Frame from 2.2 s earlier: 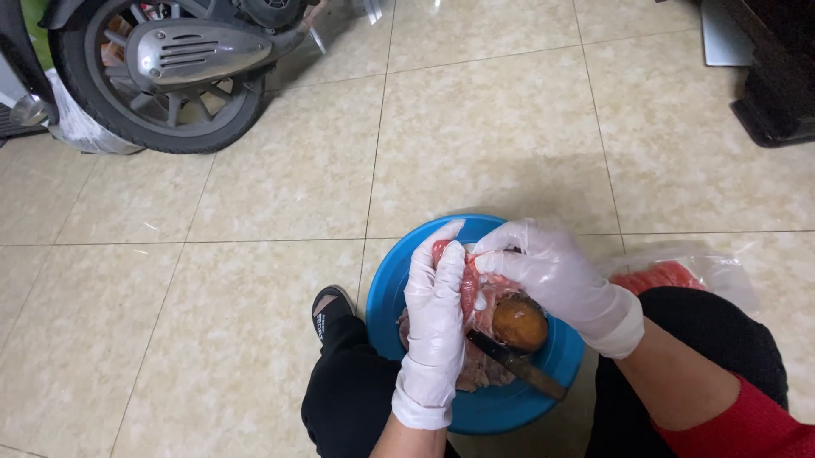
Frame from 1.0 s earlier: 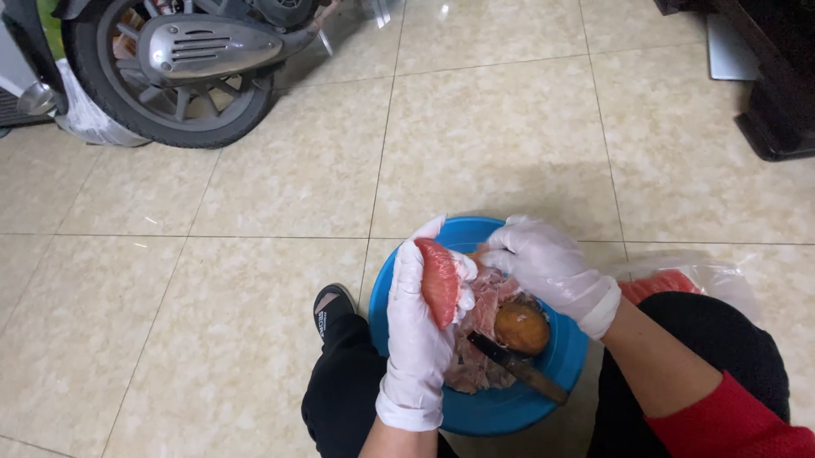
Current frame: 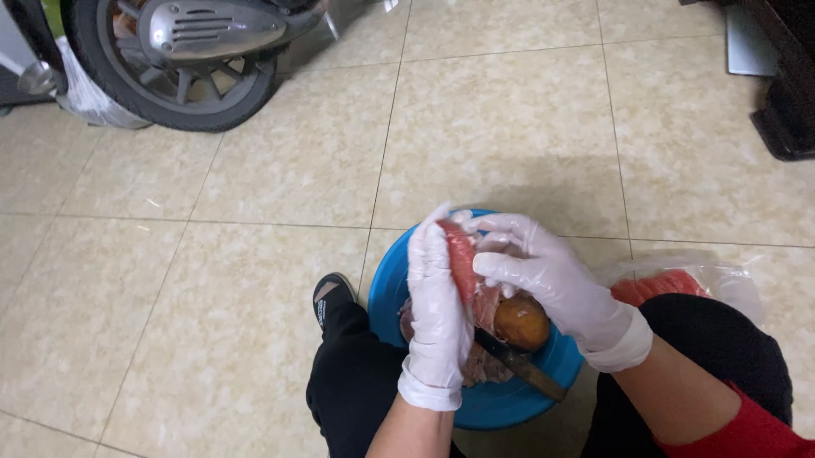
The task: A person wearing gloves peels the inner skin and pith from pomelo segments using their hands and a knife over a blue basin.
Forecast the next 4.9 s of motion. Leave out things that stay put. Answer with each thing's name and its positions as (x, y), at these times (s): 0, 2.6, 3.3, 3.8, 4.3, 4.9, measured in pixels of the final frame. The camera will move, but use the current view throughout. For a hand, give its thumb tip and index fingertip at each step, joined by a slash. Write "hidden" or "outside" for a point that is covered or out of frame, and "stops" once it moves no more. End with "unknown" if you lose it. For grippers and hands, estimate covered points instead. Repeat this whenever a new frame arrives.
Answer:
pink pomelo segment: (461, 263) hidden hidden (462, 264) (477, 243) (494, 217)
left hand: (427, 227)/(435, 206) outside outside (298, 363)/(262, 321) (459, 199)/(483, 219) (478, 188)/(482, 189)

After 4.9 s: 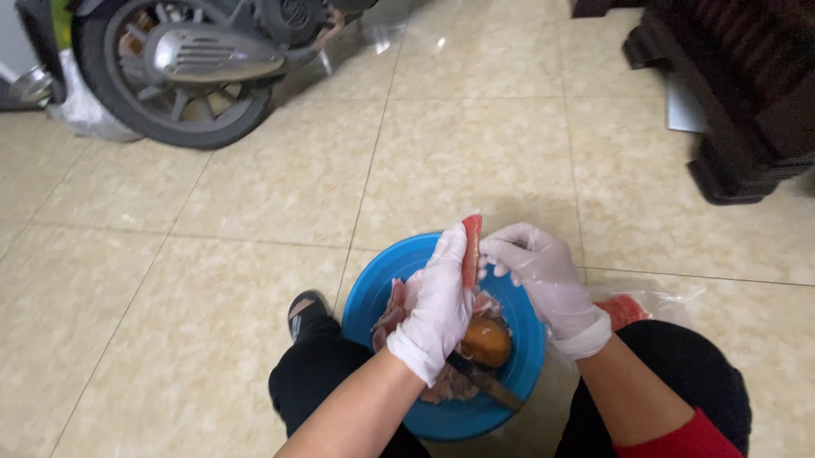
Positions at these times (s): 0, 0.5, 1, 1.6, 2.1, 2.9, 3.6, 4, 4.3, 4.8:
pink pomelo segment: (471, 252) (485, 256) (489, 259) (489, 258) (486, 259) (484, 256) (479, 255) (484, 257) (479, 253) (478, 251)
left hand: (458, 223)/(462, 225) (475, 234)/(487, 218) (478, 238)/(489, 220) (471, 235)/(490, 218) (466, 233)/(487, 218) (462, 231)/(482, 216) (456, 224)/(469, 213) stops
right hand: (488, 248)/(487, 243) (501, 244)/(497, 245) (501, 251)/(499, 248) (502, 254)/(501, 253) (500, 258)/(499, 254) (499, 258)/(496, 255) (494, 263)/(493, 260) stops

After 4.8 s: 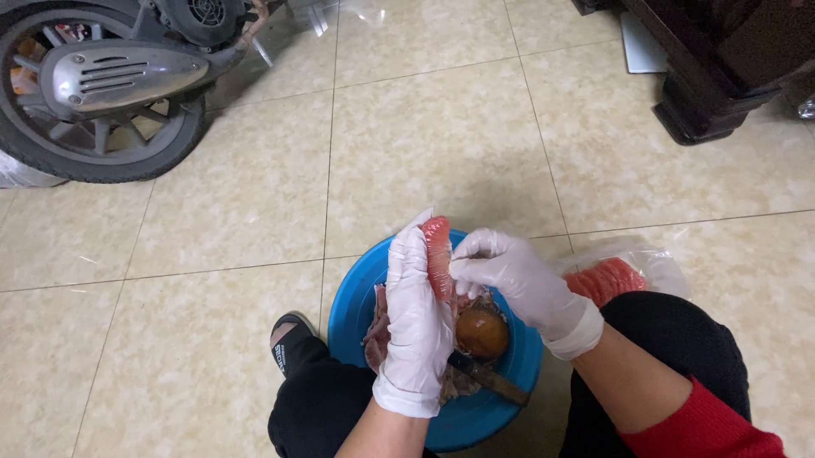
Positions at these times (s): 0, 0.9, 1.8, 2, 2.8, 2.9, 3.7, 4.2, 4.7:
pink pomelo segment: (438, 258) (432, 254) (424, 253) (423, 257) (413, 258) (417, 264) (376, 278) (375, 287) (366, 274)
knife with dark blade and wooden handle: (486, 377) (486, 377) (486, 377) (486, 377) (486, 377) (486, 377) (486, 377) (486, 377) (475, 357)
left hand: (412, 230)/(422, 215) (408, 229)/(412, 213) (391, 223)/(404, 213) (392, 223)/(409, 211) (378, 232)/(398, 215) (380, 234)/(403, 219) (332, 246)/(358, 237) (347, 248)/(363, 236) (332, 246)/(353, 211)
right hand: (458, 270)/(454, 265) (455, 269)/(452, 266) (463, 269)/(466, 268) (463, 269)/(462, 264) (482, 264)/(483, 260) (487, 270)/(480, 267) (471, 303)/(467, 291) (468, 305)/(464, 316) (488, 363)/(467, 339)

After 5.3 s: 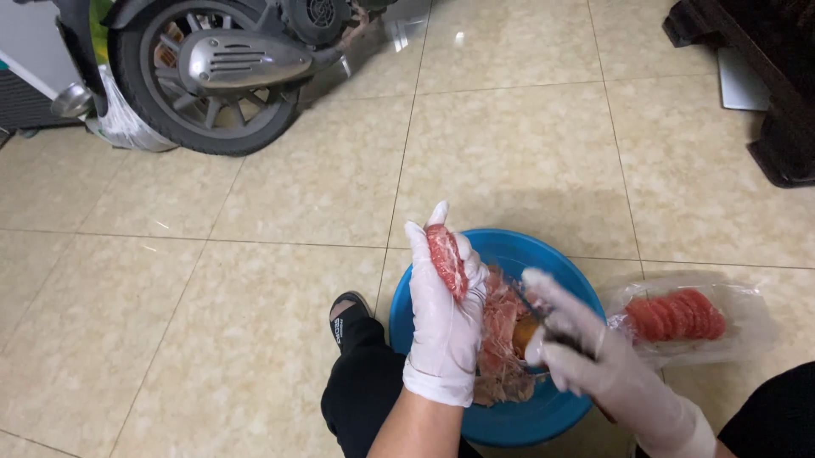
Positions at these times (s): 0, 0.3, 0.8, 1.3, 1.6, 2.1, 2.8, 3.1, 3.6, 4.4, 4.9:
pink pomelo segment: (446, 261) (446, 257) (451, 263) (457, 260) (465, 263) (494, 274) (519, 292) (516, 290) (505, 279) (518, 280) (508, 276)
knife with dark blade and wooden handle: (545, 323) (535, 346) (543, 334) (551, 342) (555, 341) (554, 328) (566, 299) (560, 308) (564, 333) (565, 328) (577, 344)
left hand: (409, 228)/(442, 204) (403, 228)/(434, 205) (412, 230)/(441, 208) (420, 228)/(450, 208) (434, 231)/(462, 213) (462, 235)/(491, 223) (498, 247)/(526, 237) (499, 240)/(534, 236) (486, 240)/(522, 229) (498, 242)/(536, 230) (489, 238)/(528, 224)
right hand: (545, 352)/(527, 280) (531, 372)/(511, 307) (544, 367)/(520, 303) (541, 377)/(524, 309) (548, 378)/(535, 304) (540, 369)/(537, 292) (562, 324)/(525, 290) (556, 330)/(524, 287) (555, 374)/(538, 298) (540, 366)/(549, 294) (569, 388)/(562, 303)

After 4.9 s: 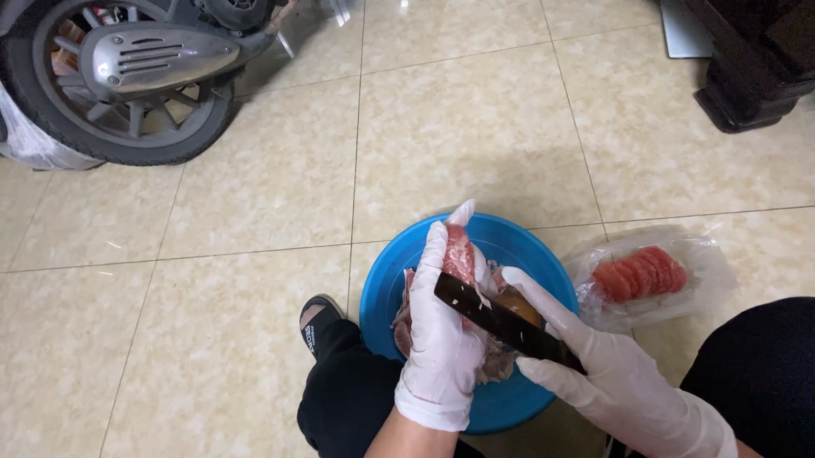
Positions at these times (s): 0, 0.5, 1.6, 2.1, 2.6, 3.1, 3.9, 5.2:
pink pomelo segment: (458, 265) (477, 270) (484, 269) (489, 266) (497, 295) (494, 287) (484, 272) (499, 285)
knife with dark blade and wooden handle: (528, 337) (511, 319) (544, 323) (536, 317) (522, 297) (527, 315) (525, 337) (564, 293)
left hand: (433, 227)/(475, 206) (459, 238)/(493, 217) (475, 262)/(513, 241) (466, 334)/(502, 303) (473, 246)/(503, 221) (463, 248)/(490, 211) (451, 266)/(458, 216) (482, 240)/(516, 217)
right hand: (531, 372)/(519, 283) (503, 348)/(498, 265) (542, 361)/(533, 270) (527, 354)/(528, 268) (518, 323)/(500, 265) (518, 337)/(501, 262) (514, 370)/(504, 282) (563, 300)/(518, 266)

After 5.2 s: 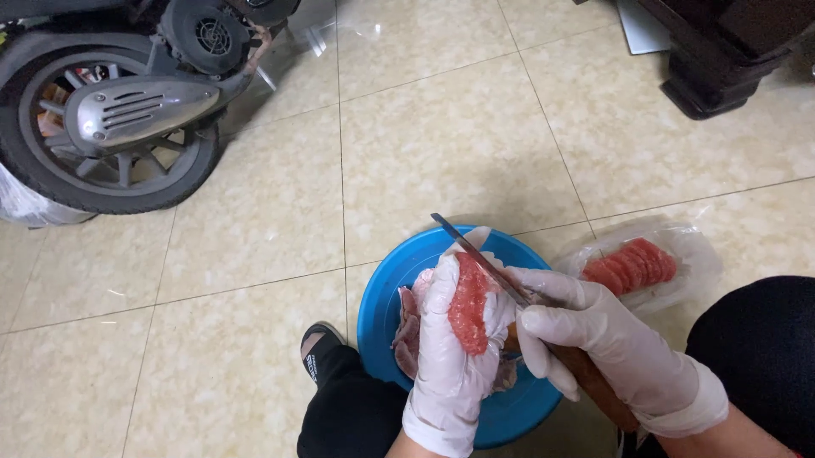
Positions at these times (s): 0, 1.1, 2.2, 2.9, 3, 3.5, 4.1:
pink pomelo segment: (469, 303) (477, 314) (390, 315) (349, 322) (344, 314) (437, 274) (610, 253)
knife with dark blade and wooden handle: (527, 305) (518, 303) (492, 367) (500, 367) stops
left hand: (446, 261)/(480, 234) (450, 264)/(482, 240) (366, 272)/(402, 243) (305, 279)/(327, 248) (319, 272)/(334, 251) (451, 268)/(440, 246) (486, 289)/(457, 245)
right hand: (529, 312)/(487, 281) (508, 335)/(497, 269) (489, 379)/(479, 338) (462, 320)/(453, 312) (456, 297)/(441, 285) (451, 311)/(443, 281) (608, 265)/(605, 247)

